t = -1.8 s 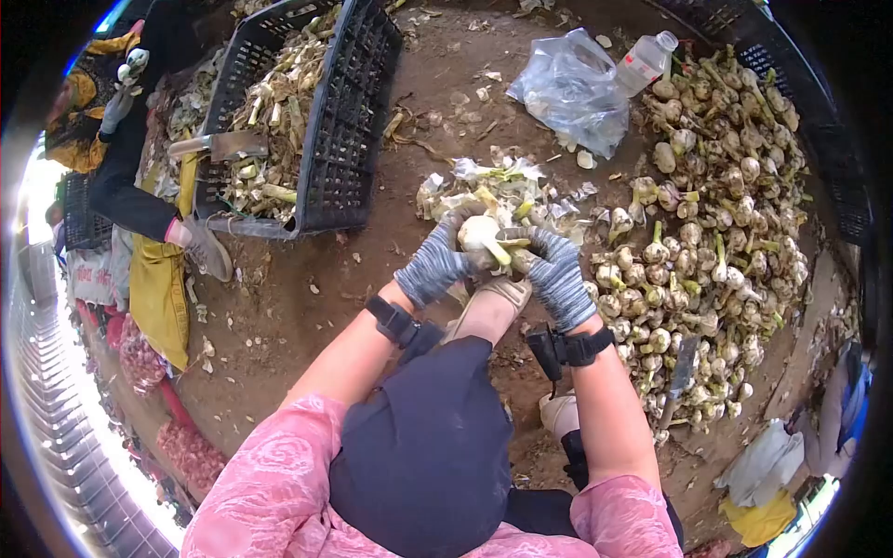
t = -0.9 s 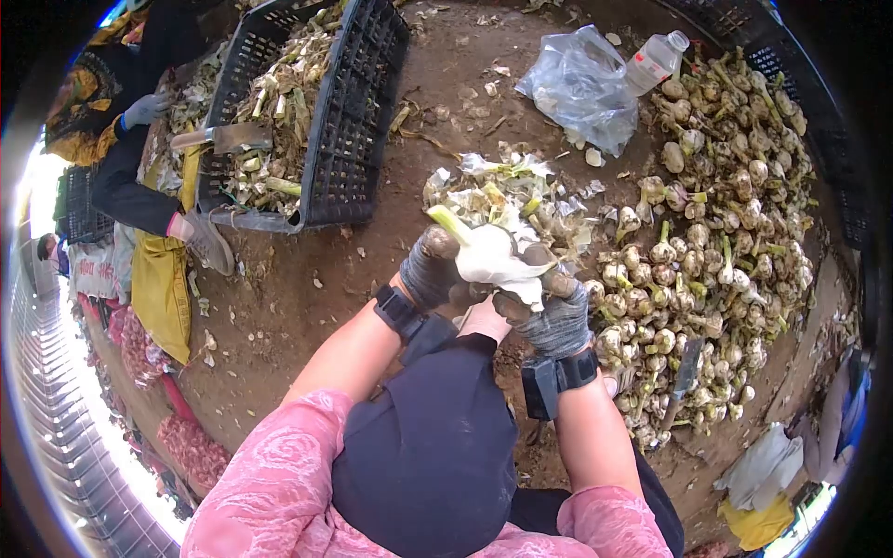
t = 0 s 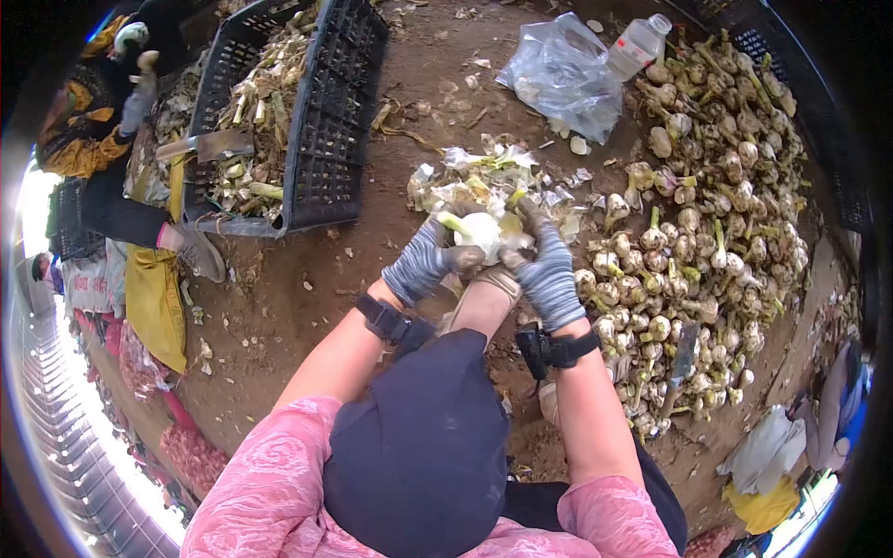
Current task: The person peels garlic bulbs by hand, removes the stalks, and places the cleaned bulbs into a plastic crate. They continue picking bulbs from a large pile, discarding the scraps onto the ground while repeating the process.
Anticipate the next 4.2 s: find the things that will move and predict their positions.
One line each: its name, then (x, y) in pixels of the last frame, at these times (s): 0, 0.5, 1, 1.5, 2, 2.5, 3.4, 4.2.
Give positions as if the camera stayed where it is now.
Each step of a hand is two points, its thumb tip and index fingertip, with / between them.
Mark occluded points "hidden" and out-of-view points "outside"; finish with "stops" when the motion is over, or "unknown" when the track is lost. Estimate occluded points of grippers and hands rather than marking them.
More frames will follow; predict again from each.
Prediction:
garlic bulb: (477, 232) (482, 236) (483, 231) (503, 234) (511, 236) (504, 246) (503, 244) (496, 253)
left hand: (477, 249)/(487, 211) (494, 261)/(487, 212) (494, 258)/(482, 208) (490, 249)/(487, 215) (493, 254)/(491, 227) (485, 249)/(488, 230) (484, 251)/(482, 232) (477, 249)/(476, 238)
right hand: (502, 249)/(524, 205) (509, 237)/(522, 229) (520, 249)/(529, 216) (504, 251)/(517, 217) (512, 252)/(523, 225) (511, 256)/(507, 241) (501, 261)/(515, 229) (502, 269)/(511, 237)

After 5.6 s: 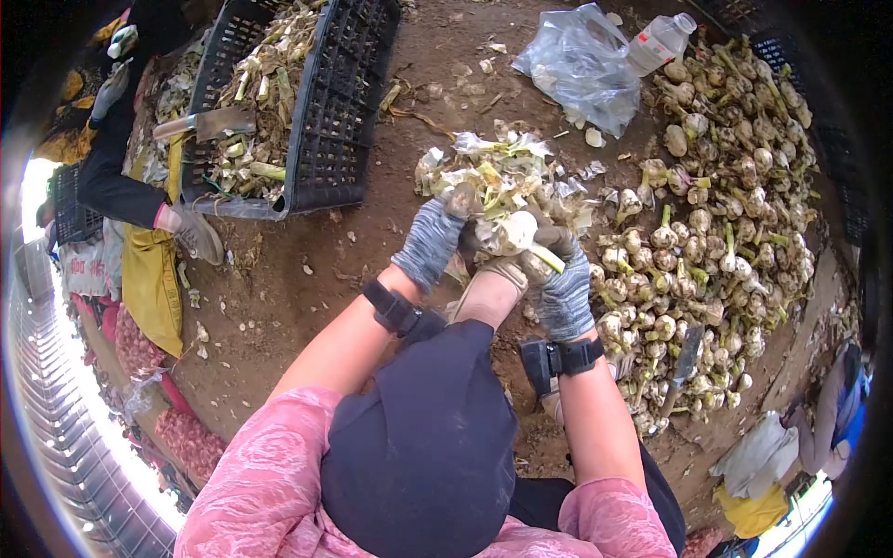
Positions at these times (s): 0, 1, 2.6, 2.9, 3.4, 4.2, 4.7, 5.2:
garlic bulb: (515, 233) (508, 226) (731, 526) hidden hidden hidden hidden hidden
garlic bulb: hidden hidden hidden hidden hidden hidden (679, 346) (611, 323)
left hand: (475, 197)/(483, 199) (485, 200)/(498, 189) (409, 271)/(434, 250) (431, 206)/(447, 211) unknown
right hand: (518, 254)/(533, 236) (505, 250)/(518, 232) (730, 528)/(740, 519) outside (629, 546)/(639, 544) (761, 306)/(767, 296) (710, 338)/(709, 327) (625, 338)/(633, 299)

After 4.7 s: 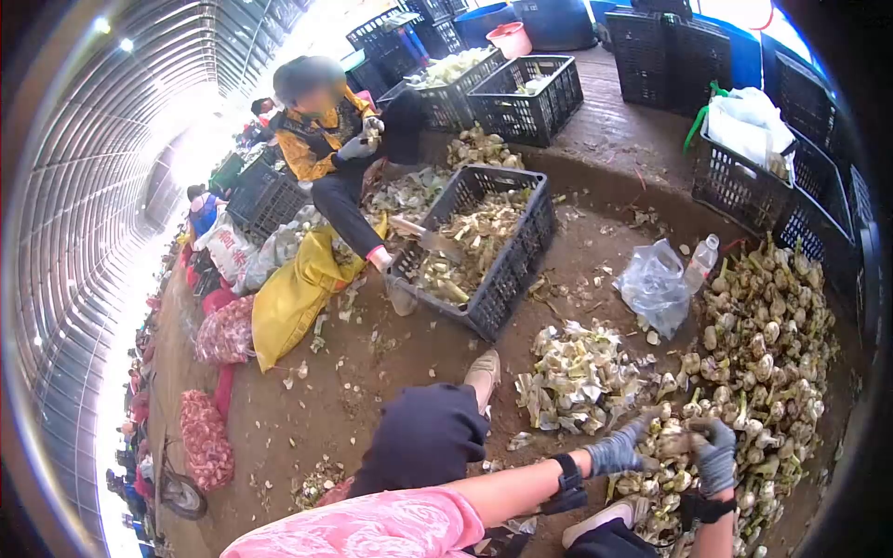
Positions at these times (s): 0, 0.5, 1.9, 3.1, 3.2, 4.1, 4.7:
garlic bulb: (675, 442) (622, 391) (603, 381) (598, 382) (598, 380) (615, 386) (613, 394)
left hand: (652, 461)/(659, 408) (626, 406)/(634, 383) (605, 402)/(606, 368) (604, 392)/(607, 368) (596, 389)/(604, 370) (604, 395)/(608, 374) (603, 388)/(604, 382)
right hand: (699, 434)/(698, 427) (627, 394)/(635, 379) (606, 405)/(620, 378) (626, 388)/(622, 384) (630, 384)/(622, 380) (607, 401)/(626, 368) (612, 403)/(623, 375)

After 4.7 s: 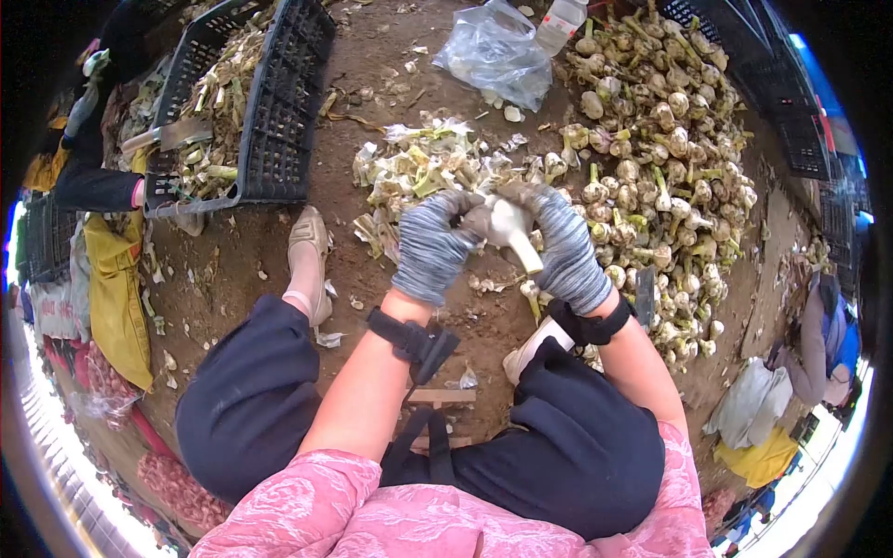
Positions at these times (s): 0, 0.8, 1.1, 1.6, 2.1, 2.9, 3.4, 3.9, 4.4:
garlic bulb: (507, 222) (528, 191) (509, 197) (507, 205) (499, 212) (538, 225) (676, 499) hidden hidden
left hand: (486, 216)/(481, 205) (486, 210)/(470, 184) (512, 227)/(495, 195) (482, 210)/(478, 193) (468, 196)/(476, 196) (466, 215)/(474, 196) (423, 191)/(411, 181) (459, 204)/(463, 188) (471, 215)/(465, 213)
right hand: (511, 238)/(514, 191) (557, 193)/(523, 187) (532, 206)/(510, 197) (535, 205)/(505, 198) (517, 222)/(507, 189) (557, 243)/(538, 195) (682, 499)/(676, 498) (597, 528)/(600, 527) (686, 406)/(700, 396)

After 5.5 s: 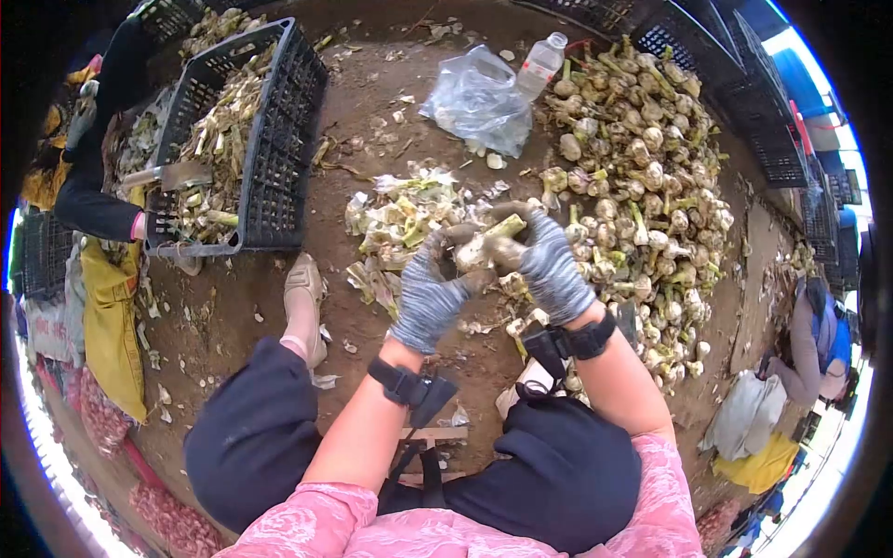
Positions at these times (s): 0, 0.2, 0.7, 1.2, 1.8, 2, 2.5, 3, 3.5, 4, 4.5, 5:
garlic bulb: (477, 250) (447, 246) (432, 242) (436, 244) (448, 245) (450, 247) (450, 250) (436, 248) (438, 244) (426, 254) (382, 247) (398, 229)
left hand: (495, 277)/(477, 236) (464, 269)/(443, 229) (451, 263)/(427, 226) (414, 236)/(433, 222) (453, 262)/(443, 235) (451, 260)/(447, 234) (437, 254)/(459, 236) (406, 234)/(444, 230) (441, 249)/(435, 223) (424, 248)/(445, 240) (348, 230)/(388, 220) (375, 231)/(391, 223)
right hand: (485, 242)/(494, 220) (451, 238)/(455, 221) (455, 240)/(446, 231) (486, 240)/(474, 220) (465, 247)/(462, 223) (473, 251)/(464, 225) (483, 247)/(476, 229) (475, 272)/(464, 256) (484, 273)/(475, 249) (481, 287)/(463, 273) (510, 253)/(489, 238) (484, 274)/(488, 225)

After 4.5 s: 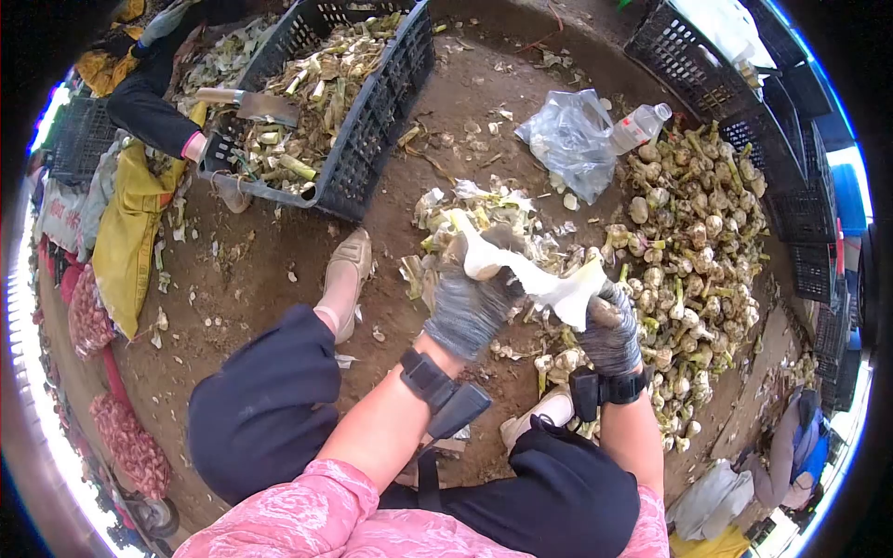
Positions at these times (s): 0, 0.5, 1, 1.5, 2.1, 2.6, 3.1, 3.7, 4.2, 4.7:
garlic bulb: (481, 257) (493, 243) (672, 491) hidden hidden hidden hidden hidden hidden hidden
garlic bulb: hidden hidden hidden hidden (668, 393) (597, 322) (560, 299) (565, 312) (559, 300) (540, 294)
left hand: (455, 230)/(494, 233) (472, 238)/(487, 235) (547, 294)/(556, 283) (593, 339)/(584, 344) (616, 383)/(608, 360) (610, 352)/(600, 296) (579, 332)/(564, 278) (554, 296)/(576, 297) (549, 291)/(556, 291) (556, 317)/(548, 264)
right hand: (597, 301)/(576, 280) (552, 309)/(568, 265) (669, 487)/(671, 488) (636, 510)/(645, 511) (662, 403)/(676, 383) (610, 319)/(625, 291) (583, 305)/(591, 268) (599, 311)/(605, 277) (577, 318)/(583, 298) (623, 298)/(618, 279)

